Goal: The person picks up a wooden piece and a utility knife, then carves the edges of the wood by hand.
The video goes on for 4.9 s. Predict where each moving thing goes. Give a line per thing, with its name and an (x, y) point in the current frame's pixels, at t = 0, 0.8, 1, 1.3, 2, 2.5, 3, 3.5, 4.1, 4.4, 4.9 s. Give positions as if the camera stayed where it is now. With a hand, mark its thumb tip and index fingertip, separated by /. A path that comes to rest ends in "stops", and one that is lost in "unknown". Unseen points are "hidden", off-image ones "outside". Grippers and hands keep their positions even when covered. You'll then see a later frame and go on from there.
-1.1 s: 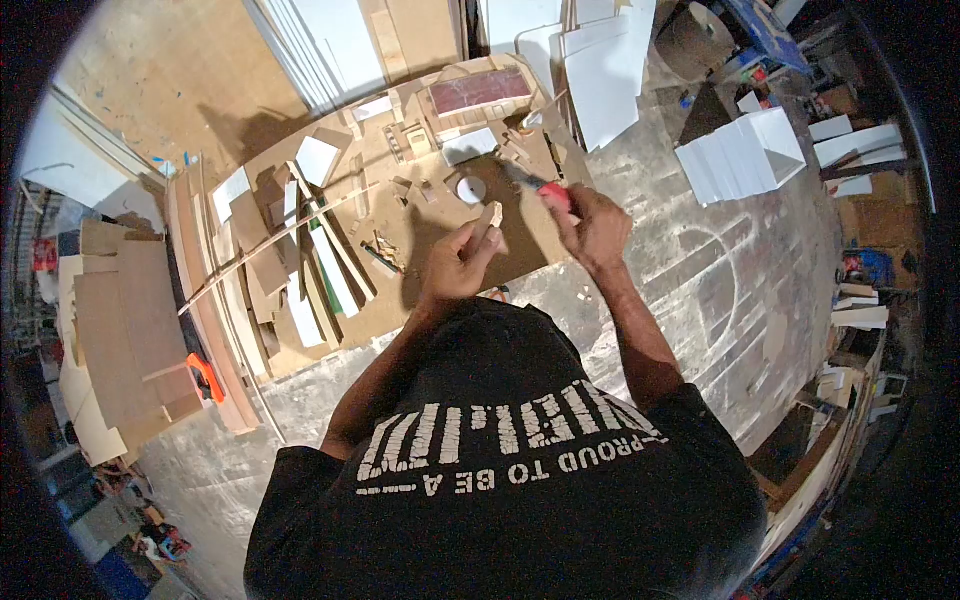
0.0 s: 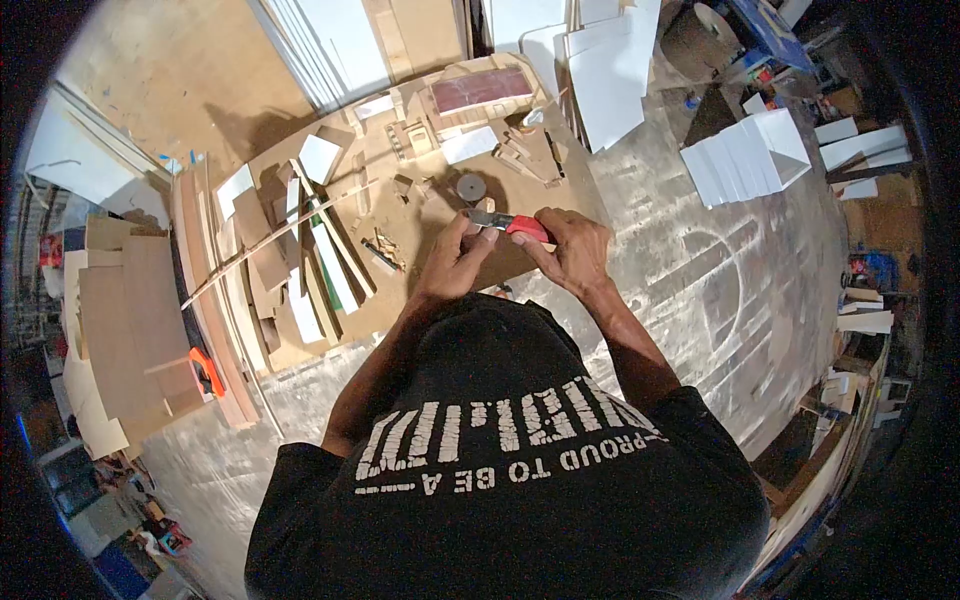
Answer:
red utility knife: (510, 223) (550, 197) (526, 222) (507, 233) (503, 225) (503, 219) (503, 213) stops
narrow wooden piece: (480, 222) (485, 237) (479, 238) (488, 218) (477, 208) (476, 206) (471, 204) stops
left hand: (491, 233)/(490, 227) (483, 228)/(497, 224) (484, 231)/(488, 204) (491, 238)/(488, 193) (488, 227)/(492, 227) (487, 222)/(489, 221) (476, 218)/(480, 211) (480, 220)/(484, 223) (487, 210)/(489, 219) stops
right hand: (515, 238)/(541, 227) (555, 209)/(561, 216) (532, 234)/(548, 237) (515, 246)/(540, 242) (508, 238)/(539, 235) (507, 234)/(536, 227) (507, 229)/(535, 222) stops

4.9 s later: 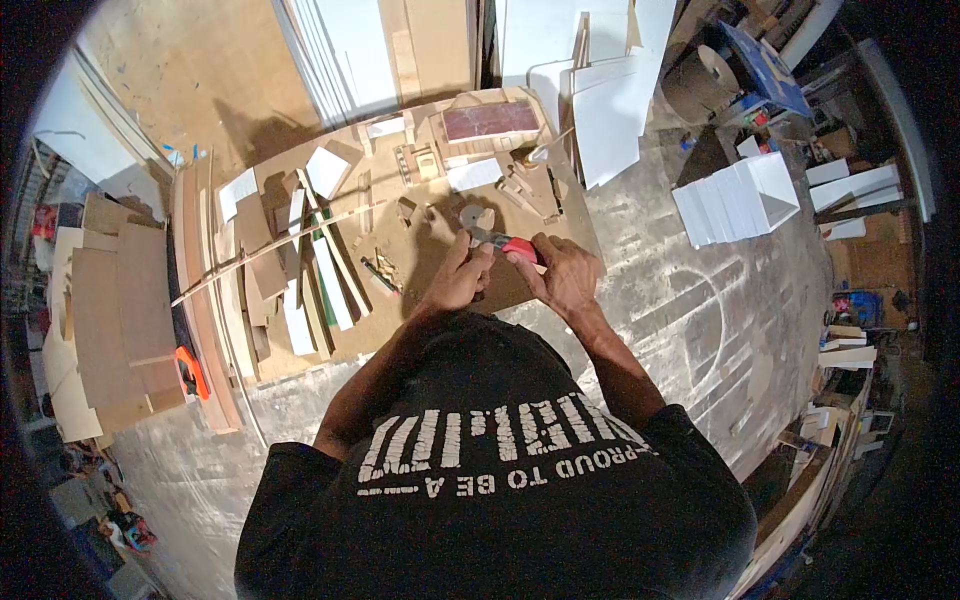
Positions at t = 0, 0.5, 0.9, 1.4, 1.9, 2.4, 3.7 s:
red utility knife: (509, 244) (512, 243) (512, 236) (509, 237) (558, 195) (550, 236) (533, 233)
narrow wooden piece: (482, 229) (487, 235) (484, 235) (482, 233) (499, 255) (514, 234) (500, 229)
left hand: (488, 245)/(490, 245) (495, 247)/(496, 248) (492, 238)/(493, 244) (490, 235)/(490, 240) (480, 210)/(531, 236) (503, 228)/(518, 232) (520, 235)/(516, 232)
right hand: (511, 257)/(538, 253) (516, 258)/(541, 250) (516, 252)/(540, 243) (511, 250)/(537, 249) (544, 208)/(537, 222) (550, 242)/(557, 245) (543, 241)/(566, 245)

